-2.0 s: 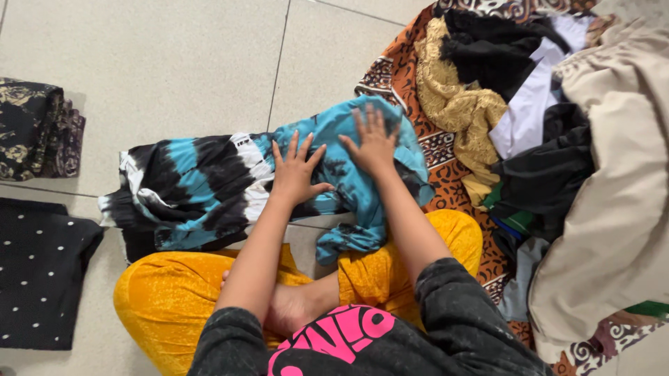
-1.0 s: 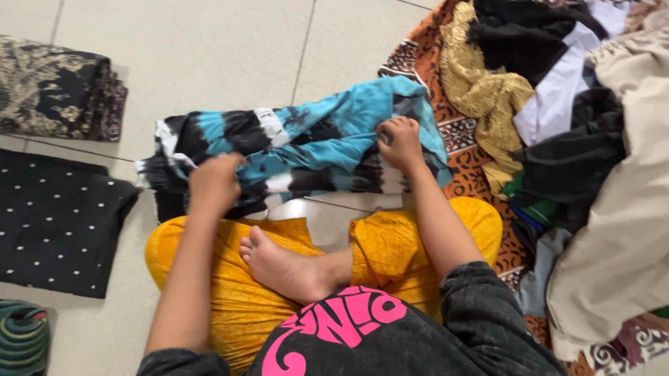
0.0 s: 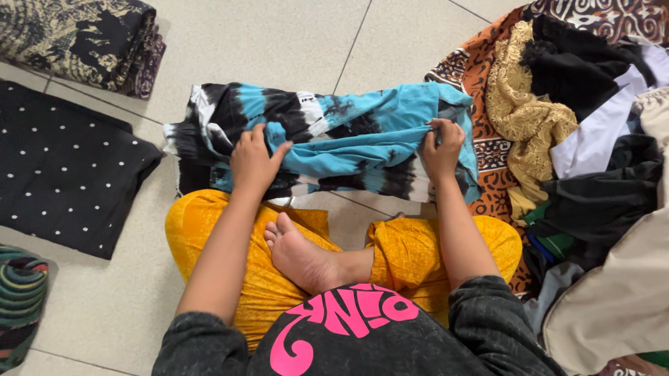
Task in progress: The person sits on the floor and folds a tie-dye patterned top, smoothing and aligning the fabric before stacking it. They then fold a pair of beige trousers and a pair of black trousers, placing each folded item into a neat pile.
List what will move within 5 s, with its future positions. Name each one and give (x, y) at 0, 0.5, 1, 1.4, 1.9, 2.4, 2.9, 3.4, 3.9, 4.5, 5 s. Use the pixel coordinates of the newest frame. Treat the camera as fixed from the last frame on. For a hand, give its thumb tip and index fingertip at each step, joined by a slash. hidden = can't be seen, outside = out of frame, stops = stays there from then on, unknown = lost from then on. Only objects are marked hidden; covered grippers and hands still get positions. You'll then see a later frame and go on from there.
blue tie-dye top: (329, 144) (328, 141) (331, 136) (329, 131) (325, 126) (318, 120) (320, 123) (315, 125) (308, 126) stops
left hand: (287, 146)/(263, 129) (250, 160)/(249, 154) (245, 137)/(228, 128) (272, 135)/(251, 110) (425, 158)/(428, 142) (413, 154)/(414, 138) (384, 127)/(363, 112) (387, 128)/(384, 102) (386, 123)/(370, 106) (394, 116)/(378, 104) (386, 109)/(371, 106)
right hand: (432, 132)/(432, 125) (451, 115)/(450, 113) (391, 116)/(397, 96) (443, 147)/(461, 134) (476, 139)/(464, 136) (433, 115)/(447, 120) (375, 151)/(375, 126) (433, 116)/(439, 110) (421, 123)/(421, 120) (401, 142)/(400, 135) (431, 102)/(435, 96)

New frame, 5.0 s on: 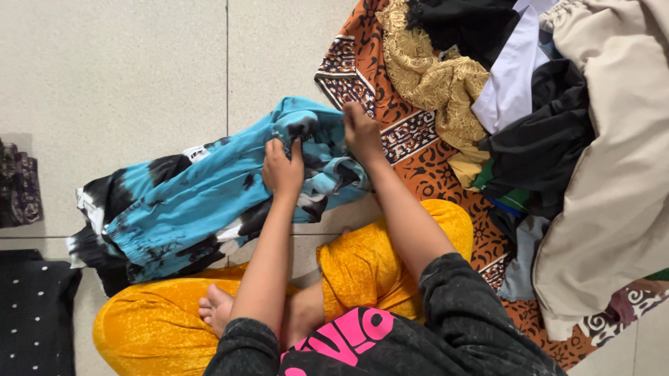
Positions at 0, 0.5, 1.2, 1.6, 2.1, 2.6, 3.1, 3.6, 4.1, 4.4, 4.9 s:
blue tie-dye top: (222, 193) (221, 203) (224, 200) (225, 197) (225, 192) (230, 187) (236, 185) (231, 185) (230, 190) stops
left hand: (298, 141)/(284, 141) (302, 150)/(306, 124) (301, 154)/(317, 131) (333, 157)/(321, 139) (333, 165)/(324, 143) (317, 134)/(290, 108) (326, 155)/(301, 140) (290, 162)/(281, 158) (291, 117)/(284, 123) (272, 136)/(268, 120) (304, 128)/(298, 106)
right hand: (344, 116)/(345, 109) (322, 132)/(320, 135) (336, 119)/(351, 110) (359, 106)/(369, 98) (340, 141)/(348, 138) (339, 151)/(355, 117) (324, 198)/(321, 176) (316, 200)/(313, 179) (316, 180)/(325, 170) (312, 182)/(329, 133) (322, 182)/(322, 147)

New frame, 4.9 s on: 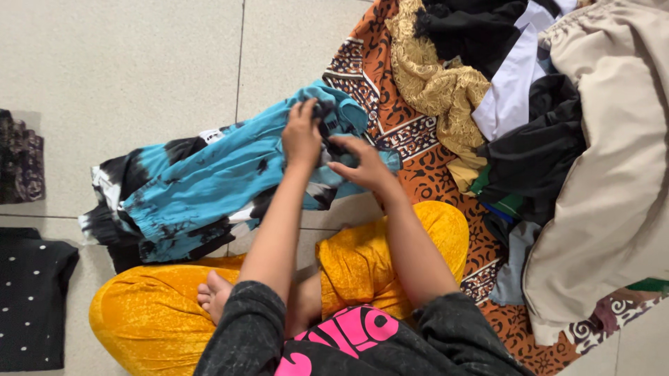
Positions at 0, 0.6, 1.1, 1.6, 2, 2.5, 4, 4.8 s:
blue tie-dye top: (238, 175) (242, 172) (240, 171) (232, 183) (253, 173) (278, 144) (304, 114) (290, 189)
left hand: (316, 119)/(312, 97) (326, 123)/(331, 99) (320, 125)/(323, 104) (150, 208)/(97, 205) (163, 204)/(144, 210) (320, 166)/(295, 140) (289, 127)/(284, 119) (304, 196)/(274, 173)
right hand: (331, 172)/(333, 138) (326, 189)/(326, 185) (322, 153)/(327, 125) (217, 208)/(216, 169) (184, 229)/(174, 190) (340, 154)/(304, 130) (386, 145)/(398, 128) (347, 122)/(351, 138)

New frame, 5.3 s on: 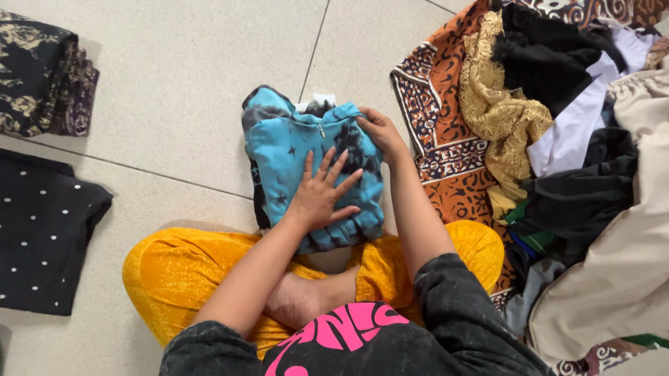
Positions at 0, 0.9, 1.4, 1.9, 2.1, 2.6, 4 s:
blue tie-dye top: (317, 172) (313, 166) (311, 181) (316, 168) (310, 170) outside outside
left hand: (358, 211)/(360, 171) (274, 167)/(252, 144) (296, 167)/(277, 144) (271, 151)/(261, 156) (252, 164)/(243, 157) outside outside
right hand: (357, 117)/(350, 111) (367, 174)/(380, 161) (335, 169)/(346, 146) (347, 164)/(352, 155) (335, 168)/(347, 144) outside outside

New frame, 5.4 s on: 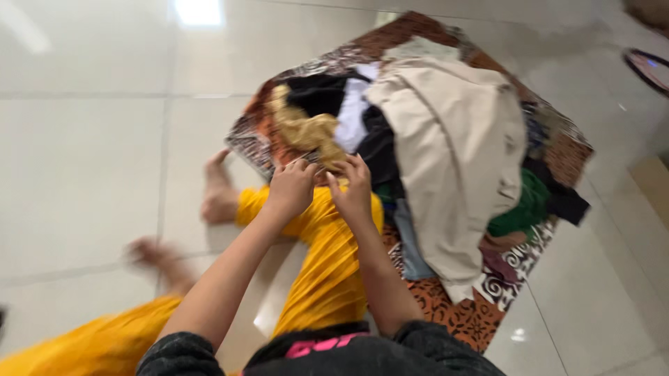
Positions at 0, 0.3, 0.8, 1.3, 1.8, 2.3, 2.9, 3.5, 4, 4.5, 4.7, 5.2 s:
beige trousers: (450, 146) (450, 146) (426, 127) (389, 170) (317, 197) (316, 206) (300, 192) (302, 211) (298, 210) (226, 191) (191, 178) (146, 157)
left hand: (312, 177)/(314, 164) (371, 165)/(373, 152) (350, 130)/(357, 146) (300, 155)/(294, 146) (190, 212)/(154, 206) (184, 223)/(155, 224) (187, 192)/(189, 198) (217, 207)/(223, 200) (195, 174)/(184, 150) (40, 170)/(19, 151) (29, 197)/(0, 190) (57, 251)/(38, 242)
right hand: (329, 175)/(336, 162) (400, 152)/(427, 137) (372, 175)/(372, 174) (340, 161)/(354, 151) (247, 215)/(252, 205) (231, 166)/(240, 146) (218, 170)/(231, 157) (230, 204)/(225, 180) (225, 198)/(232, 166) (254, 181)/(253, 169) (271, 144)/(273, 141) (281, 147)/(268, 144)

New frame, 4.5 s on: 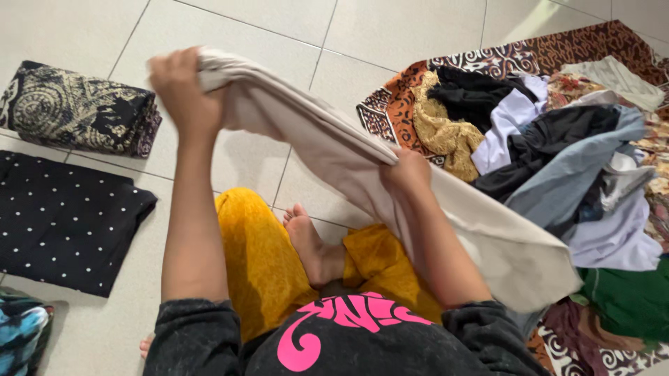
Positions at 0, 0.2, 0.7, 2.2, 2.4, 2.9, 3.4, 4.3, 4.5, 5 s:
beige trousers: (371, 172) (336, 142) (300, 102) (314, 152) (312, 155) (316, 149) (326, 151) (318, 160) (317, 160) (319, 154)
left hand: (209, 80)/(201, 54) (183, 99)/(164, 83) (180, 154)/(168, 139) (290, 179)/(294, 176) (341, 197)/(347, 191) (321, 157)/(328, 145) (331, 197)/(337, 189) (372, 163)/(385, 147) (377, 151)/(380, 142) (401, 202)/(400, 173)
right hand: (383, 164)/(385, 151) (411, 131)/(411, 128) (423, 140)/(411, 132) (401, 197)/(398, 183) (402, 196)/(400, 180) (408, 176)/(404, 163) (455, 184)/(443, 171) (434, 207)/(436, 196) (445, 189)/(451, 184) (463, 167)/(483, 177)

